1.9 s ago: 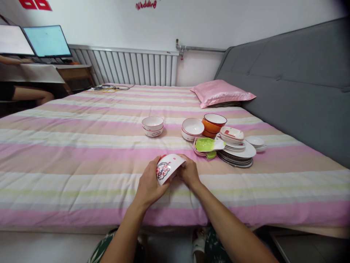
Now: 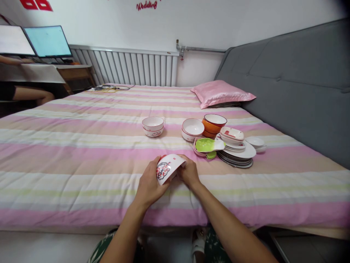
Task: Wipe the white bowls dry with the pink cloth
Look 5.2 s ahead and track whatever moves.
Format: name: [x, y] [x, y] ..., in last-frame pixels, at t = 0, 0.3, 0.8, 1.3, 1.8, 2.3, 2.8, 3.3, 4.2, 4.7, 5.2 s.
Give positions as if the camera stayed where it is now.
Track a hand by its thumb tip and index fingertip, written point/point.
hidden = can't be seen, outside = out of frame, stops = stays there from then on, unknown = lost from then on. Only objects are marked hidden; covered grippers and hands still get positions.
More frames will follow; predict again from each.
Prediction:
pale pink cloth: hidden hidden hidden hidden hidden hidden hidden hidden [172, 176] [177, 167] [174, 162]
right hand: [178, 165]/[174, 157] [178, 165]/[174, 158] [178, 165]/[174, 157] [178, 165]/[174, 158] [178, 165]/[174, 157] [178, 165]/[174, 157] [178, 165]/[174, 158] [178, 165]/[174, 157] [176, 162]/[175, 154] [178, 172]/[174, 153] [170, 181]/[156, 171]

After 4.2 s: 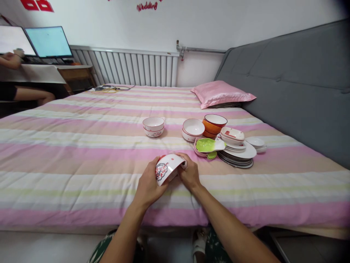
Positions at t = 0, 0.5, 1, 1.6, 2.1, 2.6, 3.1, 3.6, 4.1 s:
white bowl with red floral pattern: [169, 167] [166, 169] [166, 171] [172, 169] [175, 168] [176, 167] [174, 168] [173, 169] [176, 170]
pale pink cloth: [173, 176] [178, 167] [175, 162] [181, 161] [187, 161] [185, 157] [184, 161] [178, 160] [184, 161]
left hand: [168, 177]/[161, 157] [167, 178]/[159, 158] [167, 176]/[164, 158] [175, 176]/[163, 155] [182, 179]/[168, 158] [180, 182]/[170, 161] [179, 182]/[169, 161] [173, 176]/[169, 161] [177, 177]/[170, 161]
right hand: [177, 162]/[176, 154] [179, 171]/[175, 153] [171, 181]/[157, 171] [168, 181]/[161, 170] [186, 160]/[177, 150] [182, 162]/[183, 147] [182, 164]/[175, 153] [168, 179]/[164, 172] [174, 169]/[169, 162]

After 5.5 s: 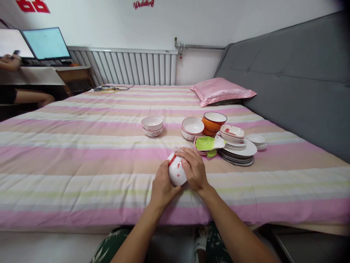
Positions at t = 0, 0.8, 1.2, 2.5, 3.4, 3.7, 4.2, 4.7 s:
pale pink cloth: [186, 157] [179, 159] [183, 158] [183, 157] [177, 159] [177, 161] [182, 157] [182, 158]
left hand: [178, 184]/[170, 162] [171, 174]/[168, 162] [178, 180]/[168, 160] [178, 182]/[167, 161] [176, 176]/[167, 160] [177, 180]/[166, 160] stops
right hand: [184, 160]/[175, 155] [166, 175]/[161, 168] [174, 166]/[168, 155] [180, 163]/[172, 154] [171, 169]/[167, 158] [171, 167]/[171, 153] [180, 158]/[177, 149] [180, 159]/[177, 150]

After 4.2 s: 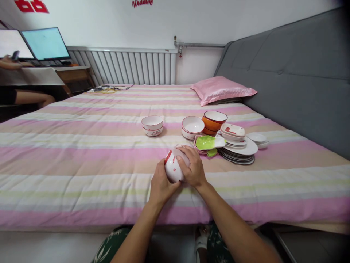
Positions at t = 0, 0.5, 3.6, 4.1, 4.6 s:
white bowl with red floral pattern: [175, 167] [174, 166] [179, 161] stops
right hand: [180, 157]/[177, 148] [180, 159]/[177, 149] [182, 153]/[178, 148] [182, 153]/[178, 148] [184, 150]/[180, 146]

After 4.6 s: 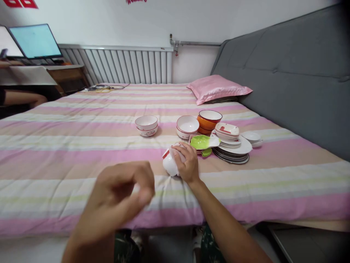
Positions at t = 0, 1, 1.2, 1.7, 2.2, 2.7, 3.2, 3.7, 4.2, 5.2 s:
white bowl with red floral pattern: [172, 161] [176, 163] [172, 165] [169, 167] [168, 166] [173, 168] [168, 166] [163, 164] [163, 163] [168, 164]
pale pink cloth: [179, 153] [186, 163] [183, 165] [176, 160] [171, 164] [183, 173] [180, 175] [166, 162] [166, 160] [179, 176]
left hand: [154, 177]/[148, 188] [177, 173]/[169, 155] [172, 176]/[165, 158] [170, 175]/[164, 159] [167, 170]/[163, 158] [172, 179]/[167, 160] [168, 177]/[161, 159] [164, 170]/[157, 157] [162, 167]/[158, 158] [166, 177]/[160, 158]
right hand: [176, 152]/[172, 147] [183, 148]/[178, 146] [178, 151]/[173, 148] [171, 162]/[168, 152] [167, 168]/[163, 158] [178, 152]/[173, 151] [176, 153]/[171, 149] [162, 171]/[156, 161] [160, 170]/[155, 159] [180, 151]/[175, 147]

